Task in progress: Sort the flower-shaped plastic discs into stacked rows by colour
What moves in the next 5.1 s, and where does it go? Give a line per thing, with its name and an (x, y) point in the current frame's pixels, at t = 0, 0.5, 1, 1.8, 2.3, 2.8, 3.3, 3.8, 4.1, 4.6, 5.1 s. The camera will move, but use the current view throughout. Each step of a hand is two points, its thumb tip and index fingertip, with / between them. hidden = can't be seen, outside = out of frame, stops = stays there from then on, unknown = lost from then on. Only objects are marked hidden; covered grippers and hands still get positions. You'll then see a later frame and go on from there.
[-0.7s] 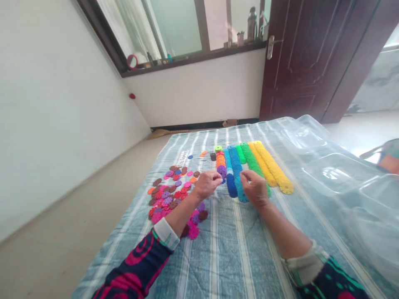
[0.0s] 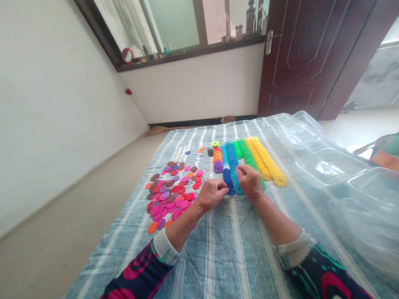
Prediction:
dark blue flower disc: (173, 173) (173, 173) (173, 173) (173, 173) (173, 173) (174, 173) (174, 173) (221, 188) (231, 190) stops
dark blue flower disc: (188, 153) (188, 153) (188, 153) (188, 153) (188, 153) (188, 153) (188, 153) (188, 153) (188, 153) (188, 153) (195, 160)
left hand: (227, 190)/(227, 194) (228, 187)/(229, 191) (230, 187)/(230, 189) (231, 191)/(228, 189) (218, 181)/(217, 183) (175, 170)/(175, 171) (172, 170)/(174, 168) (220, 186)/(220, 186) (228, 190)/(230, 191) (214, 176)/(215, 178) (188, 160)/(190, 154)

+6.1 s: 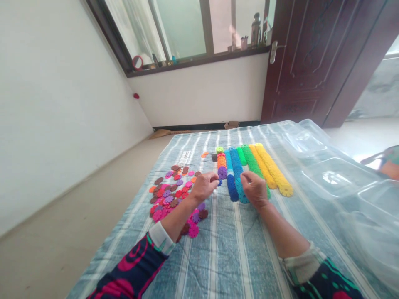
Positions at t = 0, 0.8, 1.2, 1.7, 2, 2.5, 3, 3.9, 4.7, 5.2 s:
dark blue flower disc: (219, 183) (235, 194) (235, 194) (235, 194) (235, 194) (235, 198) (235, 198) (235, 198) hidden hidden
left hand: (217, 182)/(220, 183) (233, 198)/(236, 193) (235, 199)/(236, 196) (234, 198)/(236, 196) (235, 199)/(236, 196) (227, 192)/(230, 190) (215, 189)/(215, 188) stops
right hand: (243, 176)/(239, 178) (244, 175)/(240, 178) (243, 176)/(240, 178) (244, 176)/(240, 179) (244, 177)/(241, 178) (244, 177)/(241, 178) (244, 177)/(241, 179) (244, 177)/(242, 179) (227, 191)/(229, 199) (215, 206)/(218, 214)

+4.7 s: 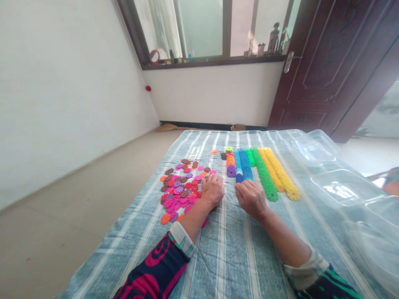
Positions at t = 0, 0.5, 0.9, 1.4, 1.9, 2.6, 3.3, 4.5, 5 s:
brown flower disc: (183, 179) (183, 179) (183, 179) (183, 179) (183, 179) (183, 179) hidden (192, 179) (192, 180)
left hand: (224, 185)/(222, 183) (223, 185)/(222, 183) (223, 185)/(222, 183) (224, 185)/(222, 183) (224, 186)/(222, 184) (223, 187)/(222, 184) (193, 183)/(191, 182) stops
right hand: (237, 187)/(238, 195) (225, 199)/(227, 208) (224, 202)/(226, 211) stops

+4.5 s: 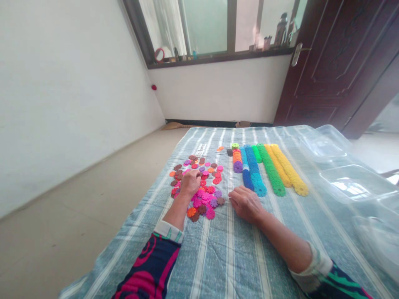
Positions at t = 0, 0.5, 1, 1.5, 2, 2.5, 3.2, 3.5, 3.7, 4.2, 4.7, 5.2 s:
left hand: (198, 177)/(202, 176) (197, 178)/(201, 177) (198, 178)/(202, 177) (198, 178)/(202, 175) (198, 178)/(202, 175) (197, 176)/(201, 173) (196, 176)/(199, 172) (196, 176)/(199, 173) (196, 176)/(199, 173) (196, 177)/(200, 173) (193, 175)/(197, 172) (190, 174)/(193, 171)

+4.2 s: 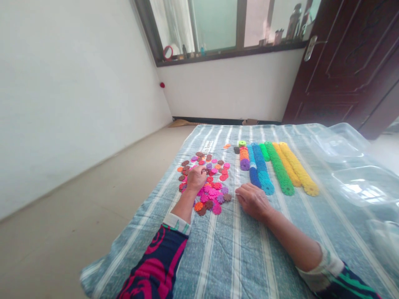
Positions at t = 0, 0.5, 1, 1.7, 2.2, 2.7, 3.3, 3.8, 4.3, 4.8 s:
brown flower disc: (204, 171) (202, 168) (200, 168) (197, 168) (207, 166) (217, 156) (219, 161) (218, 157) stops
left hand: (203, 172)/(207, 169) (200, 170)/(203, 167) (196, 169)/(200, 167) (195, 169)/(198, 166) (203, 167)/(208, 165) (216, 160)/(219, 160) (217, 163)/(218, 162) (215, 159)/(216, 158) stops

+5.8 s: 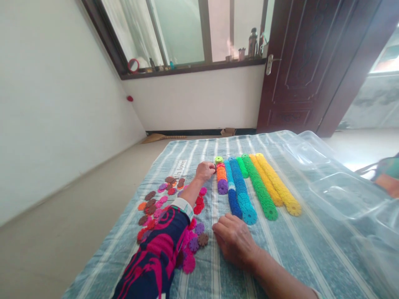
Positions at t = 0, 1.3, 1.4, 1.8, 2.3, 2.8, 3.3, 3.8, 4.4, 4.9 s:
brown flower disc: (197, 186) (197, 186) (195, 182) (196, 182) (210, 170) (214, 172) (214, 171) (214, 175) stops
left hand: (213, 171)/(216, 171) (194, 180)/(195, 182) (194, 182)/(194, 184) (194, 184)/(195, 183) (209, 174)/(212, 173) (211, 172)/(214, 171) (211, 172)/(213, 172) (211, 175)/(212, 175) (155, 196)/(159, 197) (156, 204)/(155, 210)

